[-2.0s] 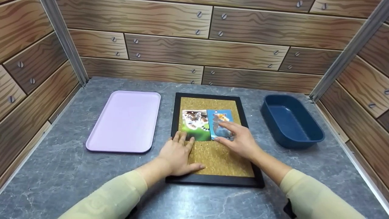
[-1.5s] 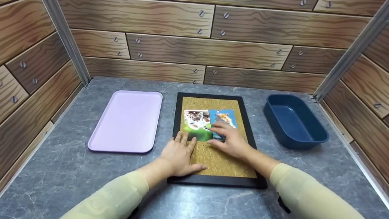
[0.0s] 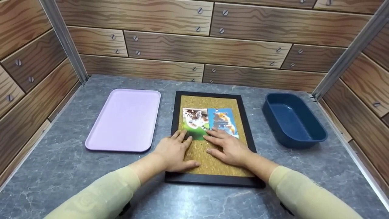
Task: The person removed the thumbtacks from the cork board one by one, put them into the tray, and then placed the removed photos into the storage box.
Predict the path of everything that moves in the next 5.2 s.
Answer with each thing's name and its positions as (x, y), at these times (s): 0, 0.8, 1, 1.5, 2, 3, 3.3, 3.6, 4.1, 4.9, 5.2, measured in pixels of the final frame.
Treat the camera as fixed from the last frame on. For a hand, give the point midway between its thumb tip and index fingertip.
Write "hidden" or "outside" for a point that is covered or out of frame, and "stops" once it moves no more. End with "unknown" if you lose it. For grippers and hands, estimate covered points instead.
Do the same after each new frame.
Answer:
left hand: (201, 151) (201, 124) (202, 118) (200, 109) (202, 109) (202, 112) (201, 113) stops

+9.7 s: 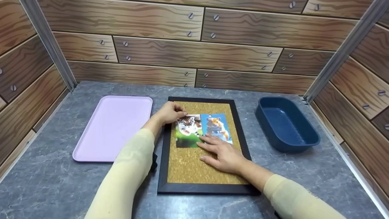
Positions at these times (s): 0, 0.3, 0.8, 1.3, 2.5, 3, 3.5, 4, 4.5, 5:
small metal thumbtack: (187, 114) (187, 112) (187, 110) (187, 109) (149, 104) (138, 108) (132, 111) (129, 115) (128, 117) (129, 120)
left hand: (192, 117) (192, 115) (193, 113) (191, 112) (156, 107) (145, 111) (140, 114) (136, 117) (136, 120) (137, 122)

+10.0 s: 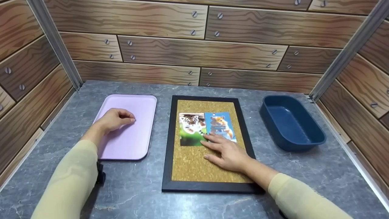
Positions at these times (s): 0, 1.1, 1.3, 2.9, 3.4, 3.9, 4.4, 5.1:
left hand: (143, 123) (144, 121) (145, 121) (165, 122) (172, 125) (178, 128) (181, 132) (183, 135)

